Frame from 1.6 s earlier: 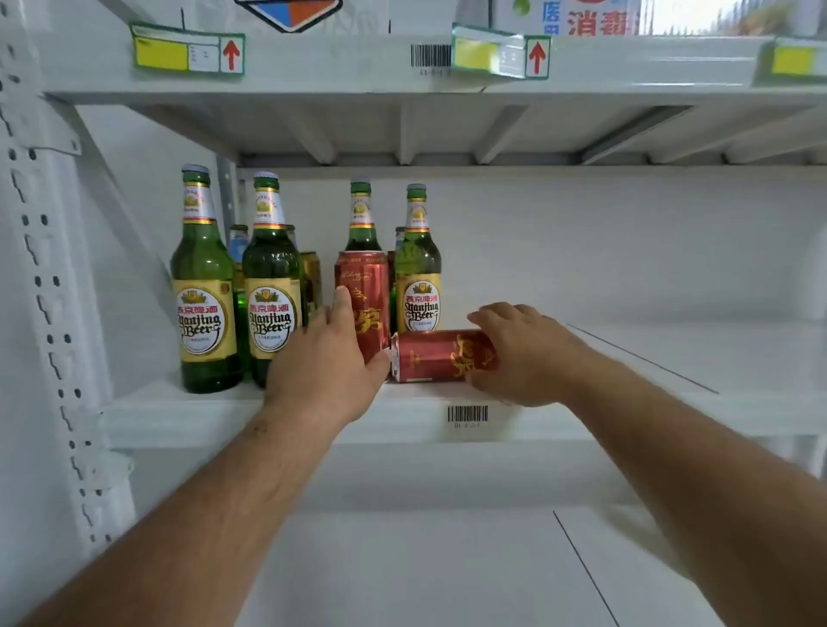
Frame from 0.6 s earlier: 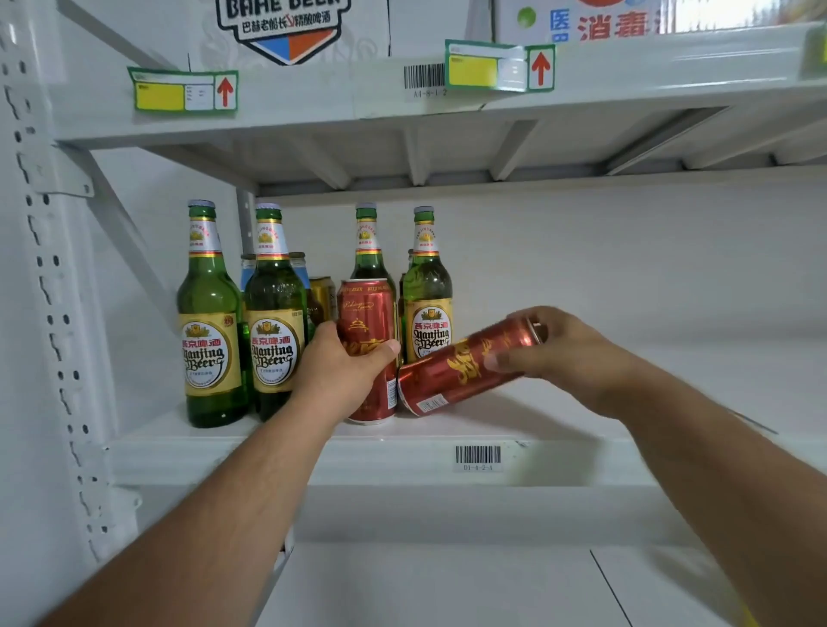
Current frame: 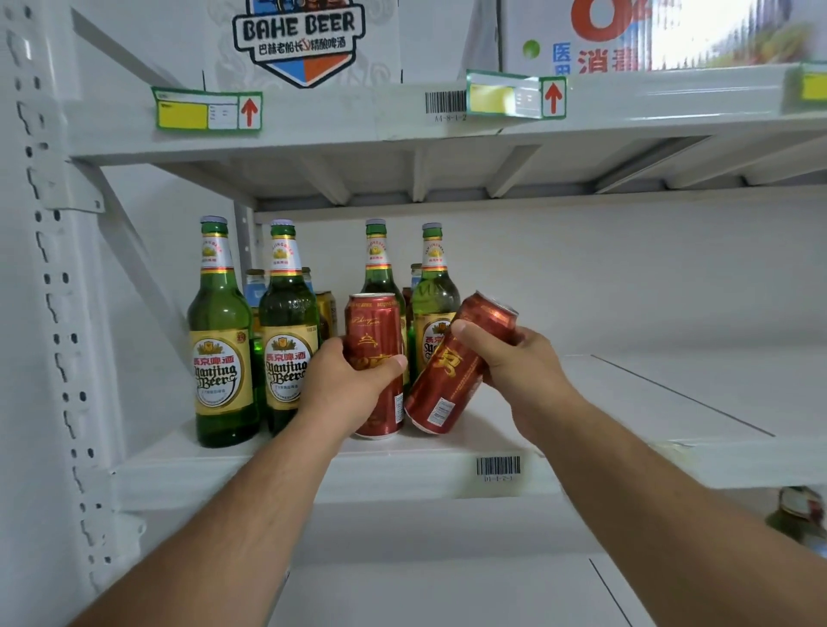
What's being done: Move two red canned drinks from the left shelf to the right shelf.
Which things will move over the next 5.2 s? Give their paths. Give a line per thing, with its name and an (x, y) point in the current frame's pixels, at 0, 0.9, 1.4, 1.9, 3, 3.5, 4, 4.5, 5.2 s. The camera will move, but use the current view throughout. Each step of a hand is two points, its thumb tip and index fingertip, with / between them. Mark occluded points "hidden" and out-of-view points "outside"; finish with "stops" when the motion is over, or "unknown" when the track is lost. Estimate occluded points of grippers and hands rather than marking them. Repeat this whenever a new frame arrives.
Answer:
tall red drink can: (375, 365) (550, 377) outside outside outside outside outside outside outside
tall red drink can: (460, 363) (655, 336) outside outside outside outside outside outside outside
left hand: (402, 351)/(370, 336) (585, 362)/(547, 336) outside outside outside outside outside outside outside
right hand: (453, 327)/(467, 325) (631, 278)/(645, 272) outside outside outside outside outside outside outside

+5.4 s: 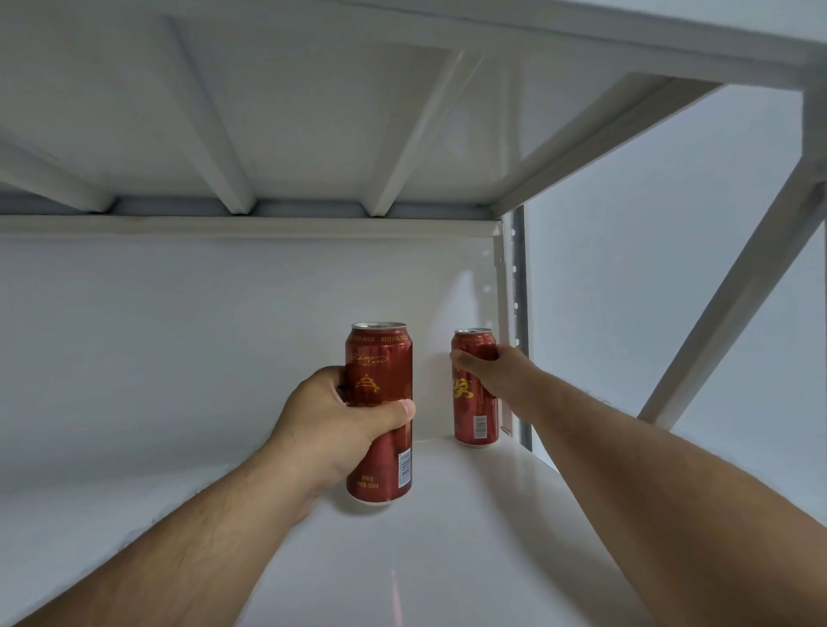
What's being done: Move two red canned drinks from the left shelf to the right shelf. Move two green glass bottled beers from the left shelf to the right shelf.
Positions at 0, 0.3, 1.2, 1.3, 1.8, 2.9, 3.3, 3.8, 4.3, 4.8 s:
tall red drink can: (379, 412) (377, 418) (468, 407) (478, 410) (495, 403) (484, 414) stops
tall red drink can: (476, 387) (476, 388) (459, 377) stops
left hand: (411, 404)/(389, 385) (409, 410)/(387, 390) (504, 407)/(471, 387) (514, 407)/(481, 387) (531, 399)/(495, 384) (68, 567)/(24, 451) unknown
right hand: (448, 353)/(466, 363) (456, 351)/(474, 370) (521, 444)/(516, 433) (530, 449)/(525, 433) (555, 457)/(540, 438) (129, 592)/(205, 470) unknown

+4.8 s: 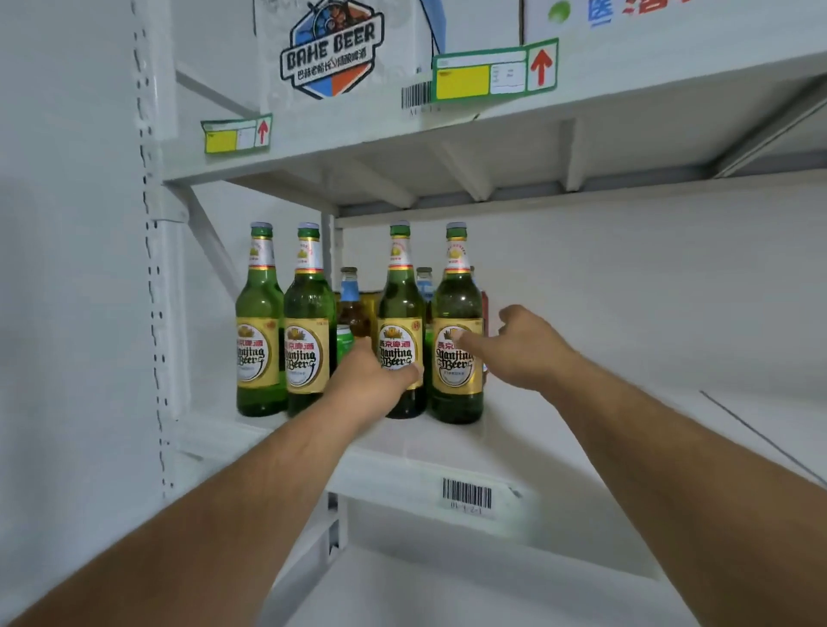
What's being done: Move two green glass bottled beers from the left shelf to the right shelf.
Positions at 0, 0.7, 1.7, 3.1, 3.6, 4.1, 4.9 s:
green glass Yanjing beer bottle: (401, 331) (399, 331) outside outside outside outside outside
green glass Yanjing beer bottle: (457, 332) (464, 333) outside outside outside outside outside
left hand: (420, 367)/(393, 348) (426, 361)/(401, 347) outside/(789, 368) outside outside outside outside
right hand: (462, 327)/(483, 320) (429, 320)/(452, 323) outside outside outside outside outside

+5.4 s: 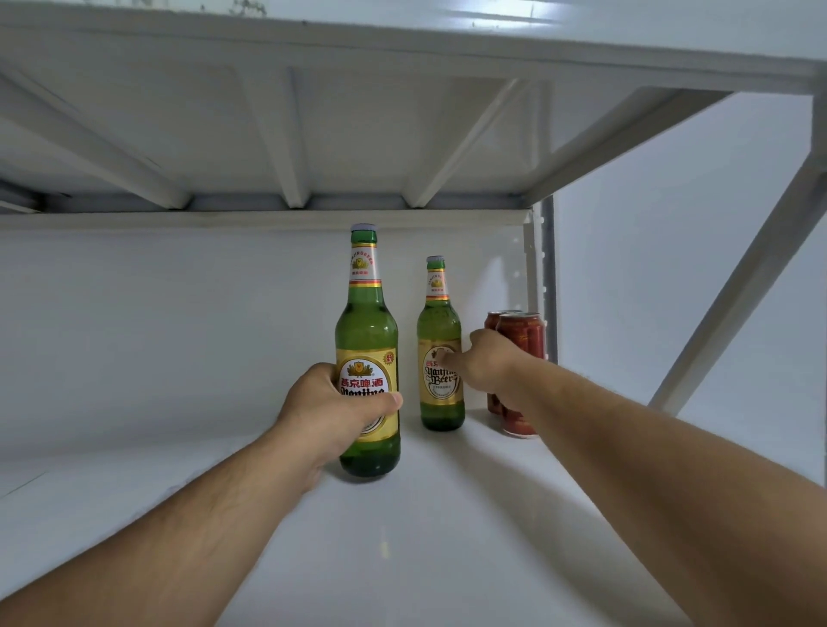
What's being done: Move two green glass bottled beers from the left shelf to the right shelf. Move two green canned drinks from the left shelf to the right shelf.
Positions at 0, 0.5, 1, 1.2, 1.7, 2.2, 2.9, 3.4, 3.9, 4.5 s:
green glass Yanjing beer bottle: (368, 365) (431, 345) (456, 360) (453, 360) (454, 359) (454, 360) (425, 340) stops
green glass Yanjing beer bottle: (439, 352) (429, 330) stops
left hand: (406, 402)/(372, 382) (469, 382)/(426, 360) (487, 392)/(445, 373) (484, 390)/(442, 375) (485, 386)/(440, 372) (467, 395)/(410, 368) outside unknown
right hand: (438, 351)/(458, 352) (480, 410)/(486, 393) (476, 419)/(483, 387) (481, 417)/(491, 404) (481, 420)/(503, 404) (480, 421)/(477, 397) outside/(84, 463) unknown

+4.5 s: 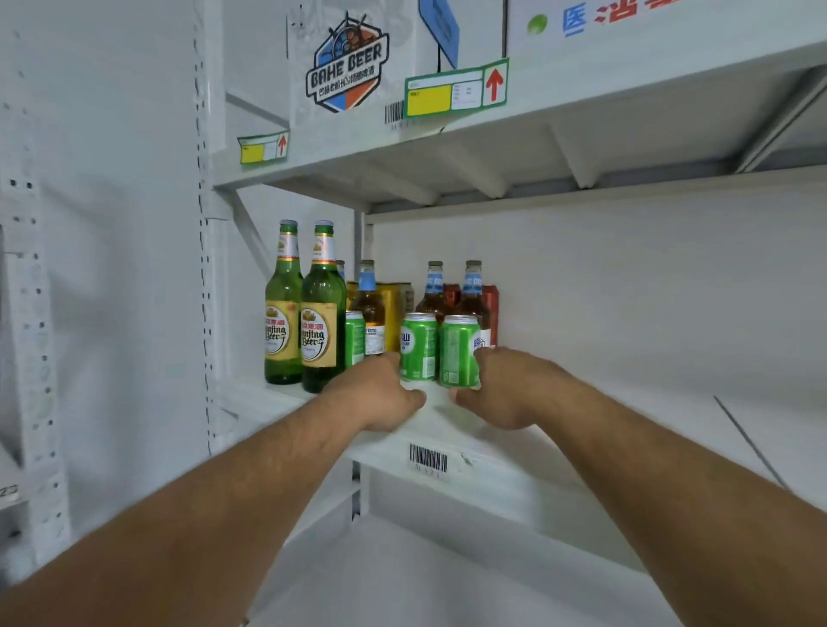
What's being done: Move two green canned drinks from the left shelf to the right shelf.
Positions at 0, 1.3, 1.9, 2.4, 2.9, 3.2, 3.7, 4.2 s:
short green drink can: (419, 346) (419, 349) (500, 346) outside outside outside outside outside
short green drink can: (460, 350) (447, 341) (569, 334) outside hidden hidden outside outside
left hand: (427, 393)/(404, 358) (437, 367)/(419, 344) (520, 375)/(507, 347) outside/(821, 411) outside outside outside outside
right hand: (446, 390)/(470, 373) (441, 325)/(460, 332) (556, 309)/(593, 320) outside unknown

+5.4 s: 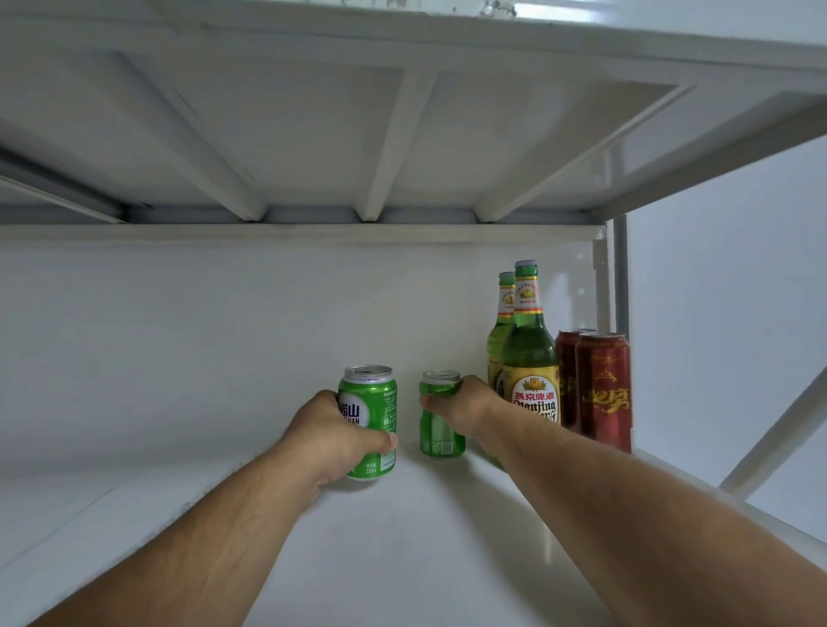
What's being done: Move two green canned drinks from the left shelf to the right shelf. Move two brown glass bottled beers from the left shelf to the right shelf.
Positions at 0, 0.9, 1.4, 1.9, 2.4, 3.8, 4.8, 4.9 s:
short green drink can: (368, 421) (440, 420) (468, 435) (469, 436) (476, 436) hidden hidden hidden
short green drink can: (442, 414) (507, 408) (507, 408) (507, 408) (507, 408) hidden hidden hidden
left hand: (396, 446)/(363, 419) (460, 443)/(433, 417) (486, 460)/(452, 428) (485, 462)/(440, 439) (349, 494)/(310, 421) unknown
right hand: (416, 398)/(439, 398) (487, 482)/(503, 482) (495, 482)/(500, 474) (493, 488)/(505, 487) (428, 515)/(438, 467) unknown

